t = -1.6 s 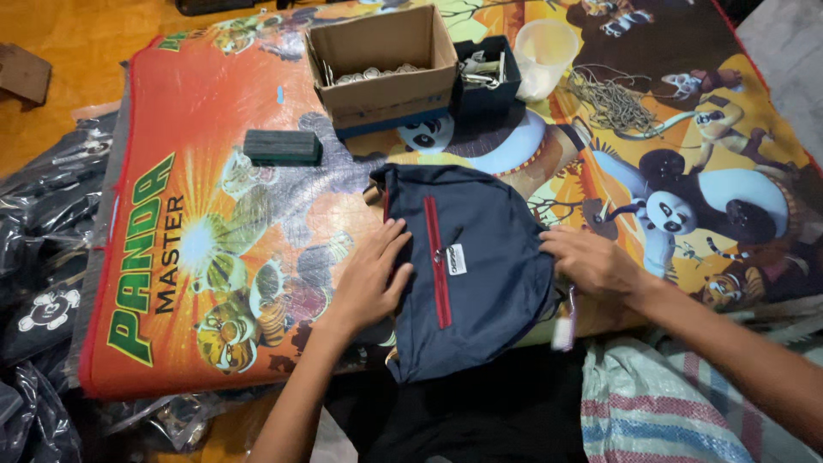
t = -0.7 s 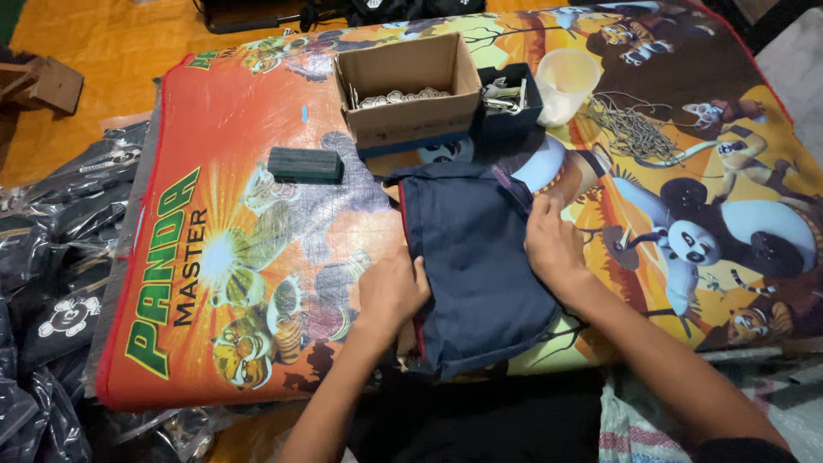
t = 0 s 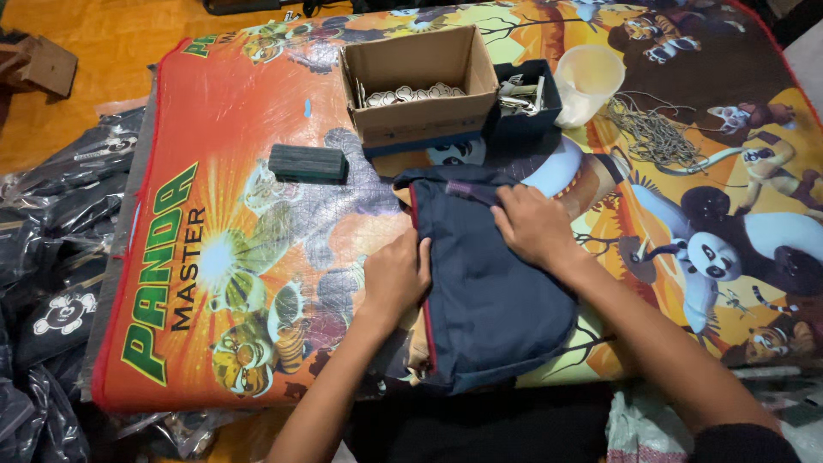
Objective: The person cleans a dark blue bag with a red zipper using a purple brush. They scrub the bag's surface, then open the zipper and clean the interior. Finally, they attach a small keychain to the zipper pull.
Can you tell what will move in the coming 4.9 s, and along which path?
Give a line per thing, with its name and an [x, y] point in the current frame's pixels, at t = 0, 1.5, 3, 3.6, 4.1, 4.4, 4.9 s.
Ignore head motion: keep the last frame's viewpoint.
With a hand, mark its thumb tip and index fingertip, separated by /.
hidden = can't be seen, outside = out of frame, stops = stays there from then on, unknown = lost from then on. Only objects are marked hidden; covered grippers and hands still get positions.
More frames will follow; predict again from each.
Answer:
dark blue bag with red zipper: [489, 278] [485, 273] [492, 261] [492, 263] [487, 268] stops
purple toothbrush: [496, 197] [483, 245] [493, 291] [492, 302] [472, 202] [467, 187] [475, 178]
left hand: [430, 243]/[415, 250] [412, 236]/[404, 246] [419, 255]/[410, 260] [425, 261]/[414, 262] [416, 202]/[412, 215] [410, 201]/[409, 214] [408, 204]/[409, 212]
right hand: [491, 210]/[503, 196] [490, 242]/[501, 254] [505, 285]/[516, 298] [500, 292]/[518, 299] [482, 195]/[489, 201] [473, 184]/[482, 193] [483, 179]/[487, 184]

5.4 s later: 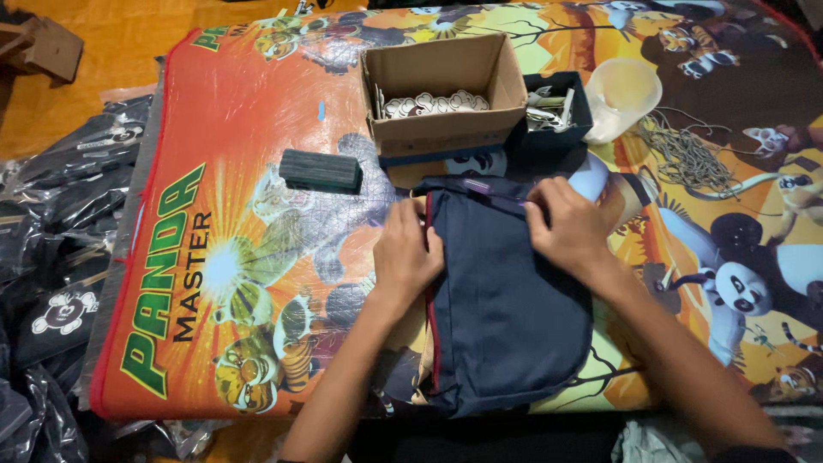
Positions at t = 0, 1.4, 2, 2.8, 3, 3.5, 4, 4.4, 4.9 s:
purple toothbrush: [518, 201] [562, 210] [630, 375] [529, 388] [540, 390] [590, 301] [552, 325] [522, 251] [524, 360]
left hand: [431, 236]/[422, 213] [489, 290]/[516, 257] [493, 291]/[521, 257] [492, 289]/[520, 255] [491, 292]/[521, 258] [492, 295]/[519, 250] [465, 272]/[468, 242] [464, 270]/[460, 239] [450, 247]/[461, 233]
right hand: [528, 205]/[530, 202] [574, 217]/[575, 205] [646, 378]/[659, 382] [548, 394]/[539, 385] [557, 394]/[551, 387] [608, 317]/[596, 304] [572, 330]/[557, 323] [532, 255]/[536, 251] [538, 371]/[535, 365]

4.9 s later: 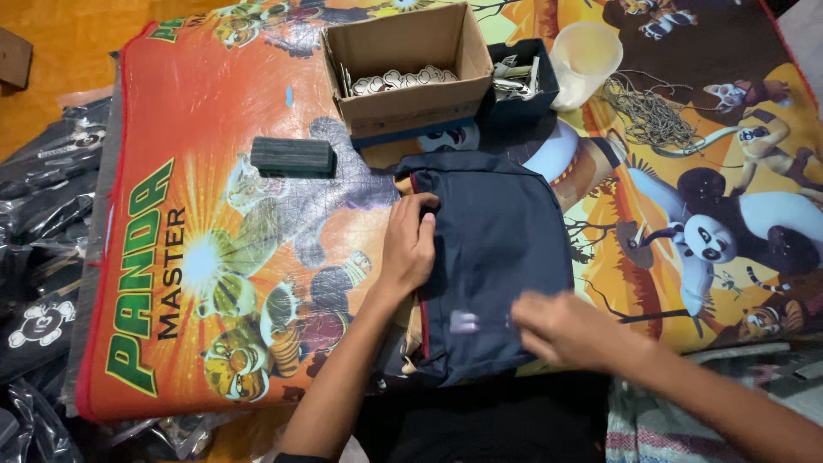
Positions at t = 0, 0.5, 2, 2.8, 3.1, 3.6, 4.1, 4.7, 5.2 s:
dark blue bag with red zipper: [489, 265] [490, 269] [476, 276] [475, 267] [471, 258] [466, 257] [468, 257] stops
purple toothbrush: [508, 323] [491, 336] [406, 236] [576, 254] [575, 314] [532, 328] [552, 312] [571, 291] [561, 292]
left hand: [428, 218]/[437, 204] [445, 223]/[455, 198] [324, 320]/[340, 302] [493, 331]/[508, 303] [545, 351]/[567, 326] [546, 349]/[546, 340] [545, 352]/[555, 332] [558, 340]/[548, 334] [555, 322]/[554, 329]
right hand: [522, 332]/[519, 326] [503, 345]/[498, 334] [420, 273]/[433, 253] [576, 291]/[587, 277] [586, 341]/[595, 331] [582, 332]/[557, 323] [575, 329]/[573, 332] [559, 321]/[578, 321] [570, 326]/[576, 313]

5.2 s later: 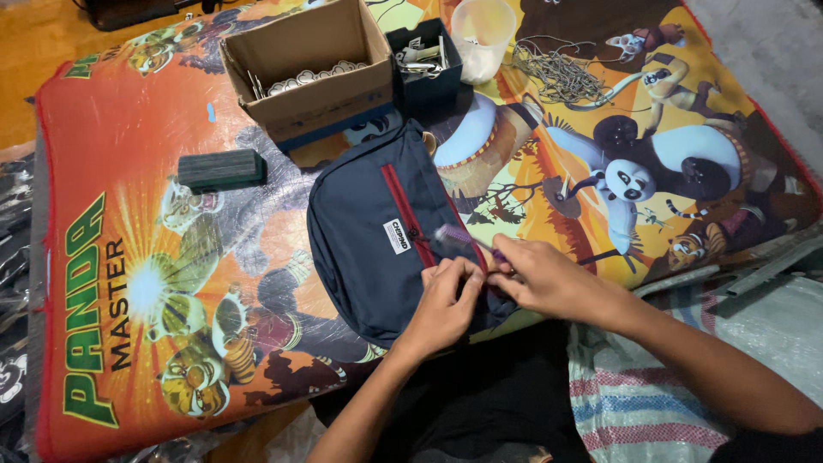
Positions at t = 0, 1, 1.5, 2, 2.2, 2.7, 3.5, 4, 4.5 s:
purple toothbrush: [487, 252] [489, 249] [492, 283] [502, 247] [502, 244] [515, 165] [478, 113] stops
left hand: [479, 280]/[481, 286] [498, 309]/[491, 288] [499, 308]/[489, 288] [498, 310]/[491, 301] [497, 310]/[489, 303] [481, 270]/[473, 264] [341, 146]/[339, 137] [299, 115]/[285, 90] [285, 91]/[281, 69]
right hand: [499, 282]/[500, 268] [508, 274]/[504, 261] [504, 293]/[510, 286] [497, 280]/[506, 269] [493, 276]/[499, 264] [516, 175]/[521, 168] [446, 75]/[451, 70] [340, 96]/[340, 81] [339, 31]/[341, 23]

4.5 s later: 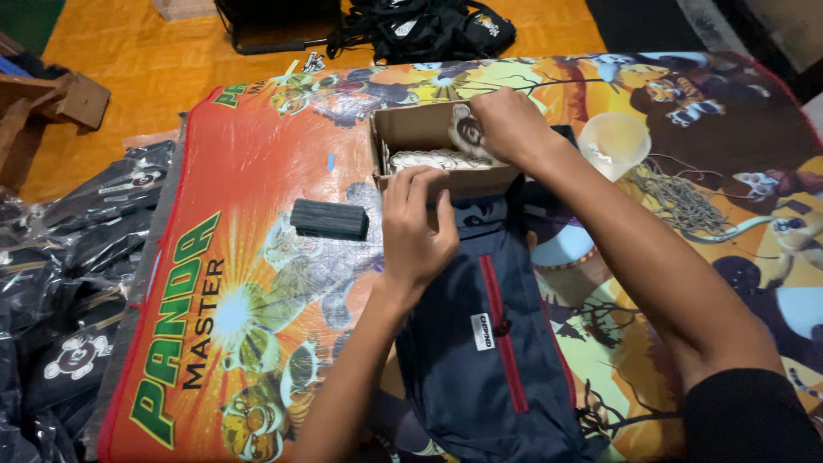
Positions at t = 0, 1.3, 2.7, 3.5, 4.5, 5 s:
skull-and-crossbones keychain tag: [468, 131] [606, 263] [518, 386] [550, 374] stops
small metal ball chain: hidden [667, 222] [567, 350] [577, 373] [580, 382] [580, 382]
left hand: [444, 193]/[448, 175] [612, 254]/[592, 250] [519, 379]/[504, 370] [548, 363]/[535, 354] stops
right hand: [482, 126]/[484, 119] [665, 231]/[666, 224] [574, 361]/[569, 371] [583, 383]/[575, 374] [583, 382]/[576, 382] [578, 386]/[569, 379]

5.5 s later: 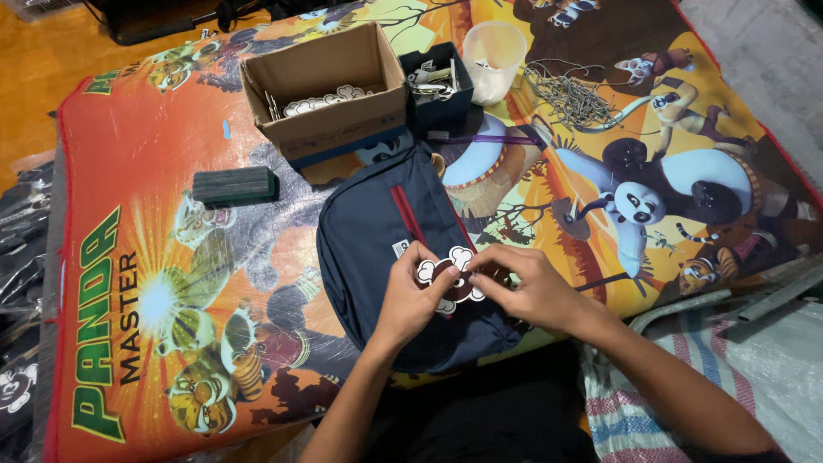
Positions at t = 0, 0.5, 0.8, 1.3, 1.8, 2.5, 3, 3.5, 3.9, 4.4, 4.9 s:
skull-and-crossbones keychain tag: [451, 279] [442, 290] [455, 288] [443, 293] [436, 290] stops
small metal ball chain: [467, 274] [477, 282] [476, 290] [485, 288] [483, 289] [497, 298] stops
left hand: [453, 267]/[440, 266] [444, 286]/[438, 272] [470, 301]/[473, 262] [481, 293]/[480, 292] [488, 294]/[487, 291] [493, 297]/[494, 295] [496, 301]/[495, 298] [495, 302]/[494, 300] [494, 303]/[492, 301] stops
right hand: [472, 276]/[464, 266] [499, 276]/[497, 270] [484, 289]/[486, 285] [497, 287]/[492, 279] [495, 288]/[495, 280] [509, 302]/[508, 299] [507, 298]/[501, 297] [507, 309]/[513, 300] [505, 310]/[509, 302] stops

